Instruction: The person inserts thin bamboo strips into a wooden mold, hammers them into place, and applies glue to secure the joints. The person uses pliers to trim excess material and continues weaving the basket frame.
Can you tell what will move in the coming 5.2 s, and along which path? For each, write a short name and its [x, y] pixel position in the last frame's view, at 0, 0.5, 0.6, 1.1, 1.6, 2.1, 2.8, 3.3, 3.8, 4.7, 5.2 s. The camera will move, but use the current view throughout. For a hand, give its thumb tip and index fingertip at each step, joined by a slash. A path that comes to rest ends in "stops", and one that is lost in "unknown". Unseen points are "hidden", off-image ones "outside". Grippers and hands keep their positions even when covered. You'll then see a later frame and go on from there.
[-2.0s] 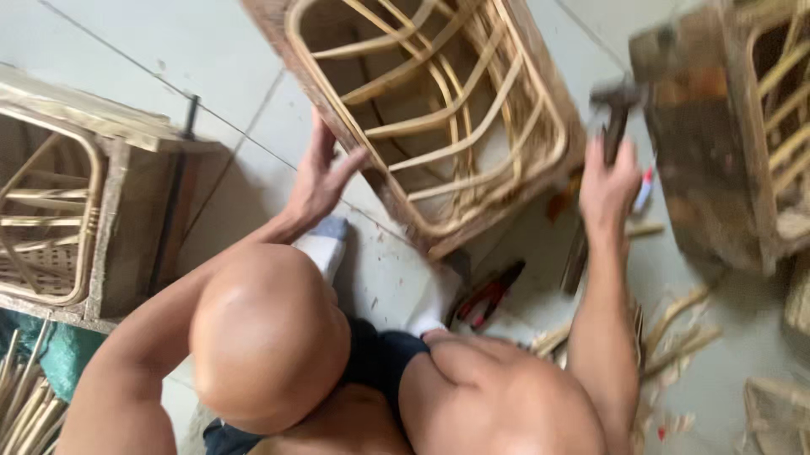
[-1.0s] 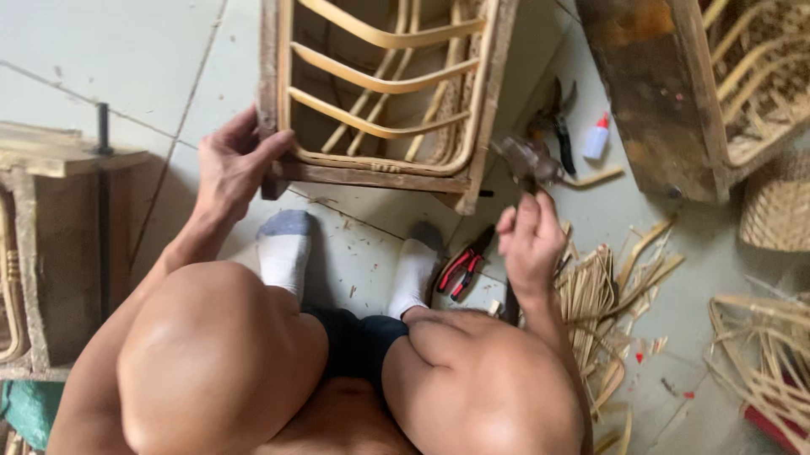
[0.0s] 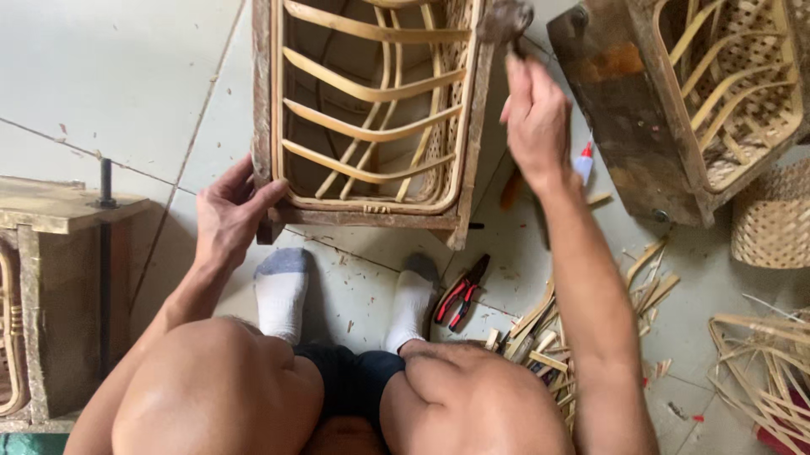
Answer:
wooden mold with bamboo basket: [373, 101] [374, 92] [379, 101] [368, 112] [366, 80] [364, 76] [374, 112] [383, 109] [383, 109] [390, 126] [360, 99]
hammer: [511, 40] [541, 31] [532, 132] [394, 236] [272, 216] [436, 210] [460, 256] stops
red-handled pliers: [462, 292] [462, 292] [462, 292] [462, 292] [462, 292] [462, 292] [462, 292] [462, 292] [462, 292] [483, 289] [509, 266]
glue bottle with red cap: [582, 166] [582, 166] [582, 166] [582, 166] [582, 166] [582, 166] [582, 166] [582, 166] [610, 207] [629, 181] [629, 181]
left hand: [279, 185]/[264, 149] [282, 181]/[267, 144] [284, 180]/[267, 144] [275, 188]/[262, 156] [223, 181]/[254, 160] [317, 230]/[309, 196] [313, 227]/[330, 188] [290, 276]/[277, 257] [272, 271]/[271, 275] [310, 200]/[315, 230] [286, 180]/[299, 201]
right hand: [518, 64]/[503, 70] [536, 74]/[520, 71] [533, 160]/[515, 166] [408, 255]/[403, 226] [291, 235]/[278, 198] [445, 240]/[448, 214] [463, 270]/[470, 258] [579, 216]/[582, 211] [601, 211]/[615, 199] [480, 291]/[494, 299] [500, 274]/[506, 279]

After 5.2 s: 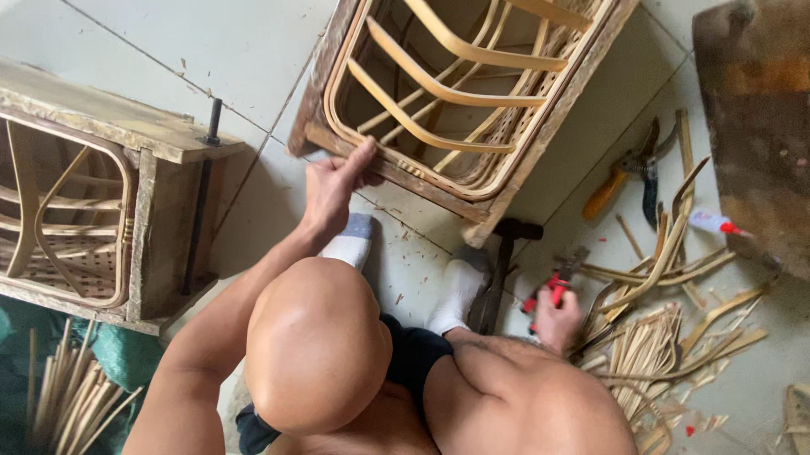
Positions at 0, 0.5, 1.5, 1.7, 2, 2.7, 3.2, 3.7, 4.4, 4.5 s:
wooden mold with bamboo basket: [462, 82] [440, 50] [426, 29] [420, 19] [423, 16] [404, 13] [398, 1] [396, 2] [394, 7] [393, 9]
red-handled pliers: [556, 283] [534, 224] [428, 143] [427, 140] [442, 120] [385, 108] [385, 105] [375, 94] [347, 77] [348, 83]
left hand: [368, 148]/[373, 171] [392, 164]/[377, 183] [405, 157]/[394, 183] [397, 157]/[386, 183] [376, 136]/[360, 160] [371, 131]/[355, 157] [369, 127]/[353, 155] [360, 122]/[345, 149] [358, 113]/[341, 144] [357, 112]/[340, 143]
right hand: [544, 289]/[549, 295] [531, 256]/[524, 246] [462, 157]/[452, 133] [460, 154]/[444, 123] [467, 138]/[459, 108] [406, 113]/[414, 97] [418, 94]/[422, 90] [400, 97]/[417, 85] [369, 63]/[392, 56] [373, 66]/[394, 59]

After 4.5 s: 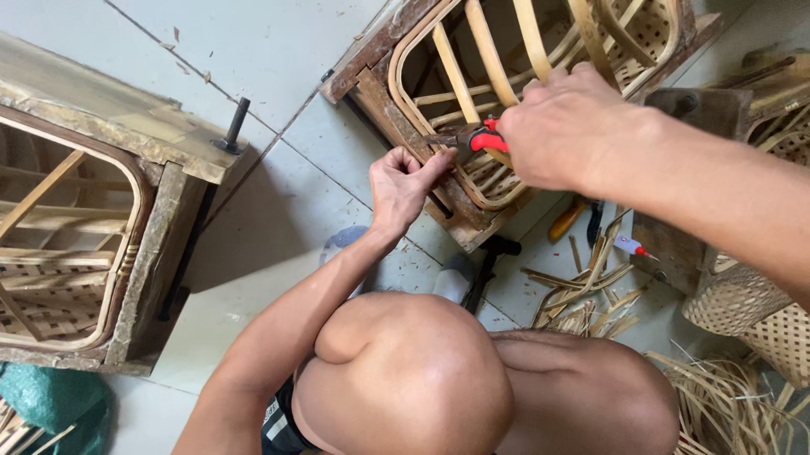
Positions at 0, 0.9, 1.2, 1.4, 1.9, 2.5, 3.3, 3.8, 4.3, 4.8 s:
wooden mold with bamboo basket: [529, 70] [528, 81] [528, 71] [536, 78] [545, 99] [518, 112] [510, 96] [546, 95] [557, 116] [484, 71]
red-handled pliers: [476, 138] [465, 96] [452, 93] [454, 112] [614, 225] [525, 260] [509, 261] stops
glue bottle with red cap: [628, 245] [628, 245] [628, 245] [628, 245] [628, 245] [628, 245] [611, 248] [645, 248] [668, 126] outside
left hand: [448, 150]/[418, 175] [420, 125]/[395, 156] [416, 126]/[393, 154] [419, 125]/[394, 150] [431, 39]/[402, 12] [430, 168]/[402, 133] [429, 218]/[456, 172] [444, 234]/[471, 182] [441, 244]/[456, 190] outside
right hand: [531, 145]/[539, 136] [535, 100]/[529, 107] [530, 98]/[527, 108] [507, 130]/[514, 122] [599, 242]/[604, 256] [518, 276]/[525, 280] [612, 248]/[621, 256] [639, 241]/[649, 237] [650, 155]/[654, 127] outside

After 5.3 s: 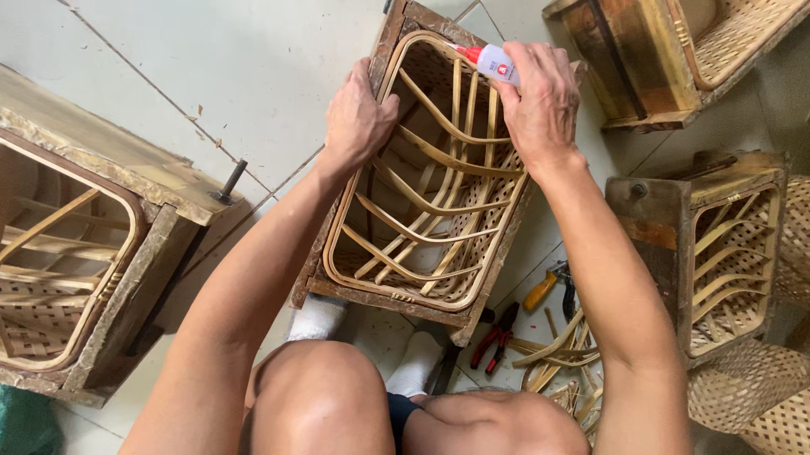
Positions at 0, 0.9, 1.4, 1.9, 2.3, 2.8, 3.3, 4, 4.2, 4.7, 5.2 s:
glue bottle with red cap: [495, 63] [505, 65] [494, 67] [517, 80] [536, 94] [553, 106] [576, 124] [587, 130] [589, 148] [553, 198] [546, 225]
left hand: [384, 99]/[362, 63] [383, 100]/[365, 66] [389, 101]/[366, 63] [382, 99]/[366, 66] [380, 99]/[370, 67] [377, 97]/[367, 66] [378, 97]/[369, 64] [380, 96]/[372, 69] [386, 95]/[375, 63] [381, 93]/[370, 68] [383, 96]/[372, 77]
right hand: [492, 81]/[505, 53] [506, 84]/[516, 57] [501, 81]/[508, 57] [525, 95]/[532, 74] [545, 104]/[550, 81] [554, 115]/[568, 95] [574, 135]/[591, 112] [589, 143]/[599, 119] [577, 159]/[597, 141] [551, 196]/[541, 200] [542, 221]/[533, 225]

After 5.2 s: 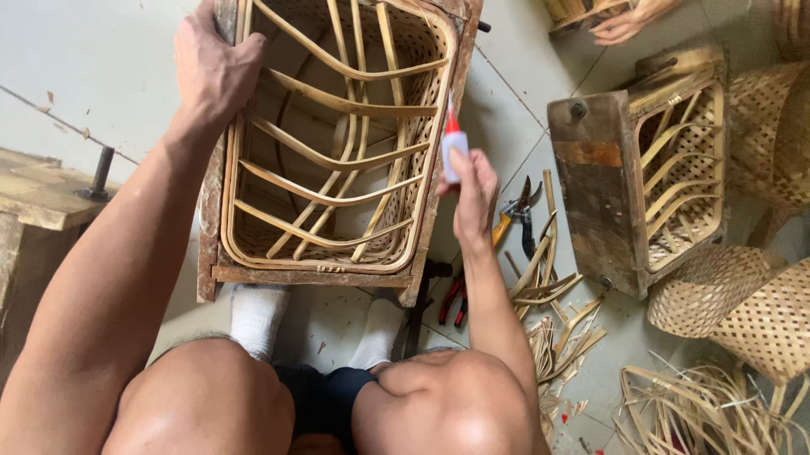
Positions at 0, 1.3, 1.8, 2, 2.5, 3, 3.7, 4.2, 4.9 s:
wooden mold with bamboo basket: [338, 126] [332, 128] [336, 141] [339, 147] [346, 166] [338, 172] [335, 171] [346, 179] [342, 174]
glue bottle with red cap: [453, 152] [436, 226] [438, 268] [431, 266] [430, 289] [431, 256] [428, 273] [434, 291] [453, 258]
left hand: [247, 40]/[231, 20] [251, 12]/[237, 38] unknown
right hand: [458, 149]/[454, 157] [440, 231]/[436, 234] [440, 266]/[435, 271] [434, 270]/[431, 275] [434, 290]/[429, 293] [434, 259]/[430, 265] [431, 275]/[428, 278] [433, 292]/[433, 289] [463, 269]/[464, 245]

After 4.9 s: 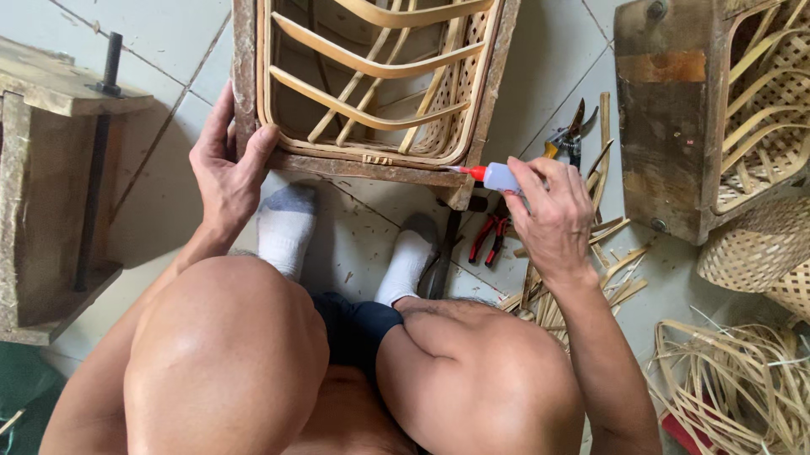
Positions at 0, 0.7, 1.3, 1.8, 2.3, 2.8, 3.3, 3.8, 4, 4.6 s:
wooden mold with bamboo basket: [377, 70] [376, 68] [374, 65] [373, 58] [372, 44] [369, 33] [360, 26] [366, 37] [370, 40] [368, 49]
glue bottle with red cap: [499, 177] [486, 183] [461, 188] [430, 184] [393, 177] [385, 176] [348, 172] [397, 169] [396, 170] [425, 171]
left hand: [269, 129]/[232, 81] [269, 134]/[231, 85] [266, 134]/[229, 88] [266, 135]/[227, 91] [258, 134]/[225, 96] [249, 134]/[223, 99] [240, 133]/[224, 104] [242, 132]/[226, 102] stops
right hand: [508, 192]/[514, 160] [494, 198]/[501, 165] [469, 203]/[472, 174] [441, 200]/[441, 168] [405, 193]/[401, 160] [394, 191]/[387, 160] [369, 189]/[358, 157] [414, 186]/[404, 152] [417, 189]/[407, 153] [443, 191]/[437, 158]

